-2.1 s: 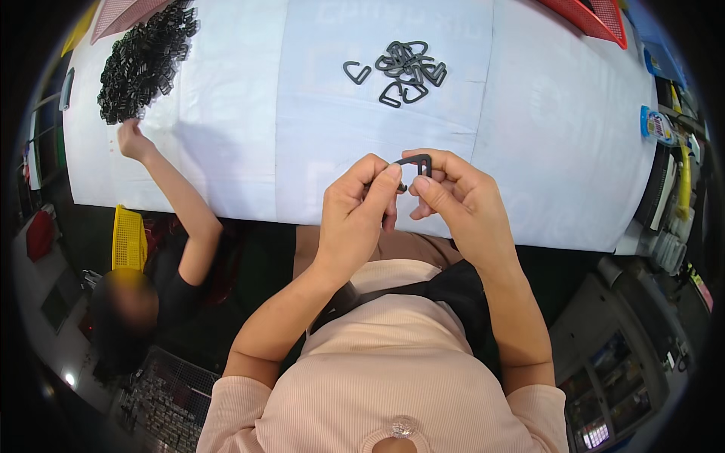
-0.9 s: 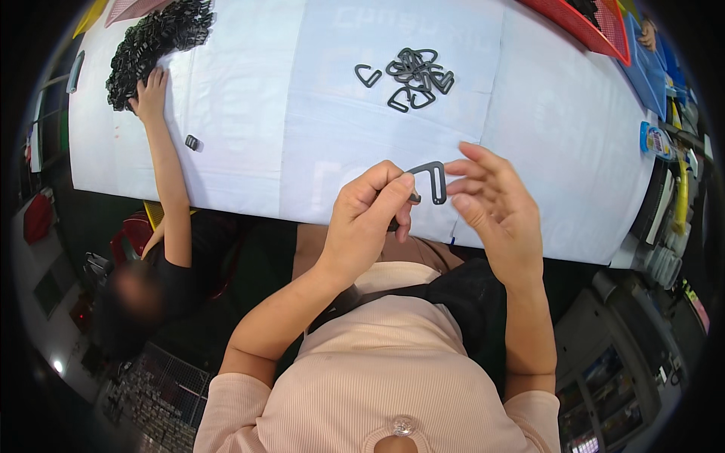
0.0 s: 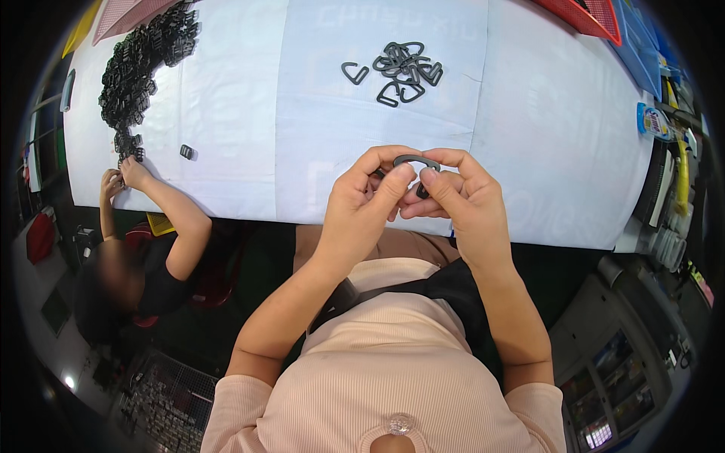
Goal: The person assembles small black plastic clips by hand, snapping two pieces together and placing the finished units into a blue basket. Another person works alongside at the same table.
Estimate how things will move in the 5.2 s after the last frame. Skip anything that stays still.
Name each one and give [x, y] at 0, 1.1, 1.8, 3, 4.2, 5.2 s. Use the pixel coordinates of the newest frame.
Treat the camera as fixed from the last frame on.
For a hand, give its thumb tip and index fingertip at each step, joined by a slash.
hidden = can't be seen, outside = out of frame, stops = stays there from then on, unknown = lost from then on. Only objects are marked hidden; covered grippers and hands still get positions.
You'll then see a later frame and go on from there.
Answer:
black plastic hook clip: [431, 74] [438, 70] [387, 104] [412, 191] [403, 195] [398, 202]
stack of black plastic clips: [379, 176] [339, 166] hidden [372, 201] [363, 208] hidden
left hand: [396, 156]/[412, 163] [346, 129]/[369, 138] [374, 108]/[386, 110] [398, 182]/[402, 187] [387, 190]/[394, 203] [388, 192]/[396, 212]
right hand: [432, 168]/[419, 173] [420, 90]/[423, 84] [410, 116]/[404, 108] [423, 187]/[411, 176] [425, 178]/[410, 164] [421, 197]/[410, 168]

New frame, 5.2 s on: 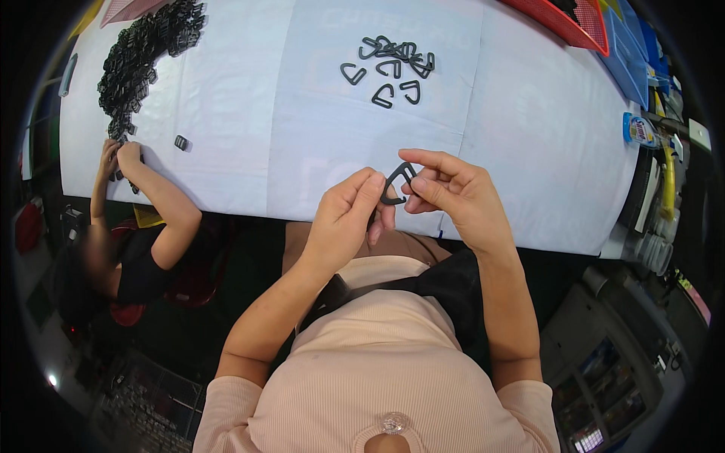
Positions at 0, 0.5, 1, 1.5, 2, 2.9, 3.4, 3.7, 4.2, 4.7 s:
black plastic hook clip: [398, 183] [398, 173] [339, 143] hidden hidden hidden hidden hidden hidden hidden
black plastic hook clip: [411, 92] [411, 92] [411, 94] [401, 129] [405, 175] [405, 173] [403, 182] [406, 196] [327, 171] hidden
stack of black plastic clips: hidden hidden [333, 146] [360, 146] [365, 186] [357, 187] [356, 180] [342, 177] [321, 173] [320, 151]
left hand: [385, 180]/[391, 202] [386, 163]/[393, 184] [348, 107]/[358, 125] [381, 129]/[386, 146] [390, 170]/[388, 188] [385, 171]/[389, 191] [388, 163]/[388, 182] [392, 168]/[389, 183] [327, 136]/[329, 161] [315, 112]/[336, 118]
right hand: [417, 185]/[405, 160] [401, 155]/[401, 165] [418, 91]/[419, 83] [409, 136]/[410, 120] [411, 144]/[407, 151] [418, 182]/[407, 153] [419, 167]/[413, 175] [411, 174]/[406, 183] [389, 139]/[390, 127] [394, 99]/[399, 92]

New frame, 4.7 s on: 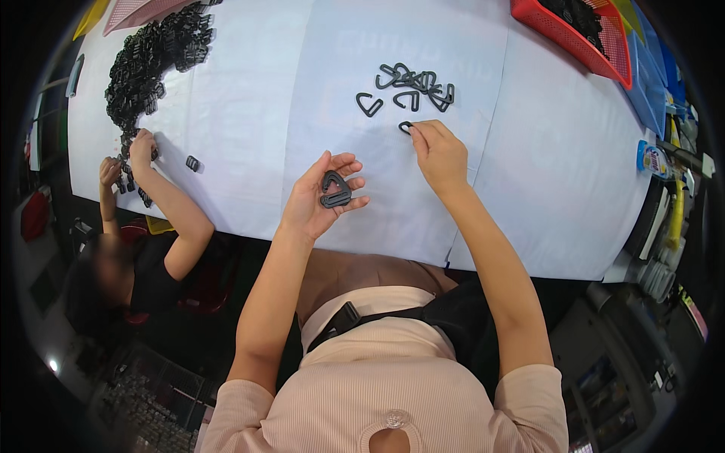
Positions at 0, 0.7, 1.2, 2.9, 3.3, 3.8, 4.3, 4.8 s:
black plastic hook clip: [409, 128] [429, 204] [457, 231] [427, 243] [449, 240] [443, 233] [434, 237] [430, 233]
stack of black plastic clips: [334, 191] [343, 258] [345, 306] [349, 314] [372, 332] [387, 300] [383, 312] [382, 289]
left hand: [329, 151]/[350, 156] [332, 165]/[389, 185] [362, 196]/[393, 183] [383, 212]/[387, 224] [406, 229]/[418, 238] [421, 235]/[424, 245] [414, 230]/[423, 239] [410, 223]/[416, 236]
right hand: [410, 134]/[415, 126] [454, 201]/[434, 201] [476, 205]/[459, 214] [434, 199]/[400, 222] [496, 201]/[428, 186] [487, 207]/[457, 192] [453, 233]/[443, 224] [444, 229]/[438, 202]

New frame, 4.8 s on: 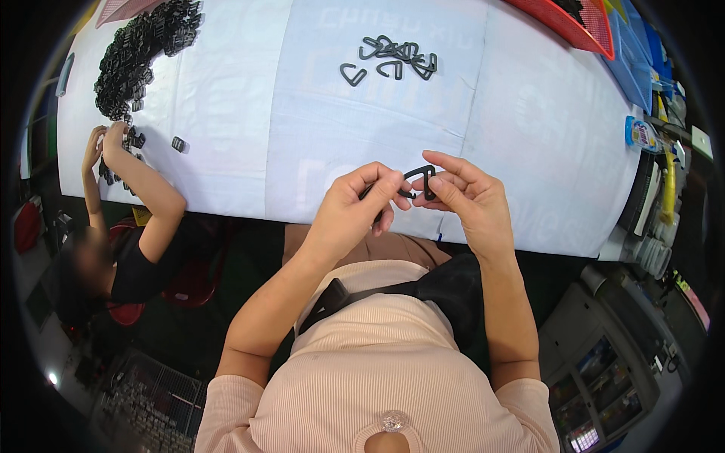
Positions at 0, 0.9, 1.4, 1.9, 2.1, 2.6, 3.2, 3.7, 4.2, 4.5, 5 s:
black plastic hook clip: [419, 183] [390, 169] [337, 195] [358, 135] [350, 15] hidden hidden hidden hidden hidden hidden
stack of black plastic clips: [368, 195] [353, 190] [317, 215] [321, 167] [327, 37] outside outside stops
black plastic hook clip: hidden hidden hidden hidden hidden hidden hidden hidden [349, 101] [342, 110] [327, 138]
black plastic hook clip: hidden hidden hidden hidden hidden hidden hidden hidden [355, 136] [333, 142] [309, 168]
left hand: [398, 175]/[405, 191] [378, 172]/[383, 189] [338, 202]/[336, 212] [344, 129]/[340, 149] [342, 6]/[355, 10] outside [435, 54]/[442, 41] [424, 71]/[414, 67] [338, 88]/[352, 108] [330, 105]/[342, 119] [297, 137]/[320, 132]
right hand: [434, 181]/[425, 158] [398, 174]/[390, 157] [352, 183]/[350, 182] [417, 140]/[395, 156] [425, 121]/[407, 137] [472, 58]/[462, 60] unknown

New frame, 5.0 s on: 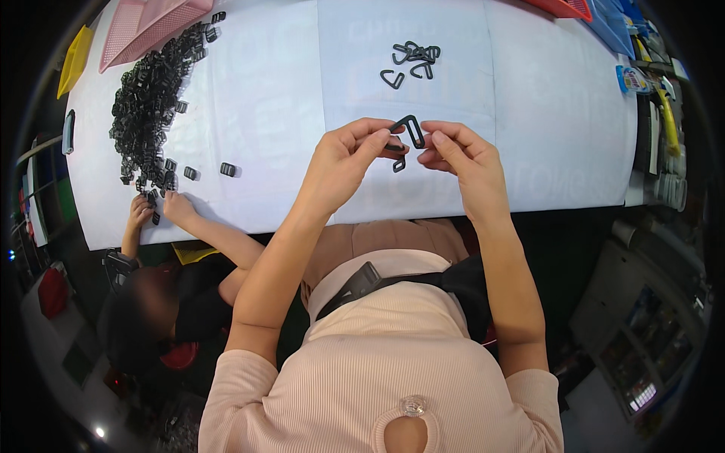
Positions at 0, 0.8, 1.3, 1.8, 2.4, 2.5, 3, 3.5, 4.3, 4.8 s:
black plastic hook clip: [408, 131] [425, 154] [423, 153] [421, 150] [404, 163] [404, 157] [412, 149] hidden hidden hidden
black plastic hook clip: [398, 159] [406, 195] [405, 196] [410, 196] hidden hidden hidden [409, 146] [410, 125] [411, 140]
left hand: [386, 133]/[397, 129] [402, 150]/[411, 166] [398, 145]/[410, 165] [407, 155]/[415, 165] [399, 154]/[400, 135] [397, 153]/[402, 135] [397, 149]/[399, 158] [395, 136]/[401, 153] [395, 133]/[403, 133] [403, 149]/[405, 128]
right hand: [436, 138]/[426, 127] [447, 145]/[433, 144] [448, 142]/[428, 141] [429, 147]/[425, 146] [437, 124]/[437, 131] [412, 144]/[415, 144] [414, 152]/[414, 146] [416, 142]/[412, 147] [423, 126]/[418, 140] [424, 139]/[422, 136]

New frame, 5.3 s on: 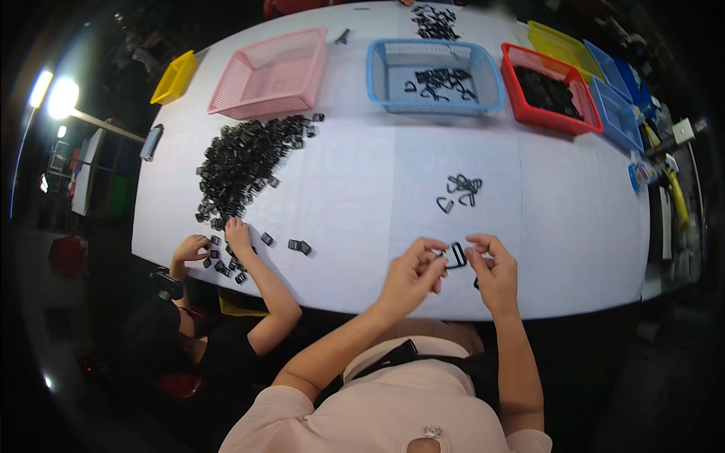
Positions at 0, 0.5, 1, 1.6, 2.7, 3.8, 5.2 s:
black plastic hook clip: [477, 281] [473, 304] [470, 298] [462, 268] [457, 284] [449, 270] hidden
black plastic hook clip: [453, 257] [451, 272] [440, 267] [441, 245] [446, 254] [427, 243] [444, 240]
left hand: [443, 262]/[445, 248] [430, 264]/[435, 273] [425, 246]/[428, 268] [430, 241]/[432, 261] [434, 248]/[437, 268] [426, 220]/[426, 240] [428, 233]/[435, 228]
right hand: [469, 250]/[470, 244] [460, 276]/[460, 274] [461, 255]/[448, 281] [449, 237]/[443, 241] [447, 250]/[443, 247] [435, 248]/[430, 239] [453, 238]/[451, 240]

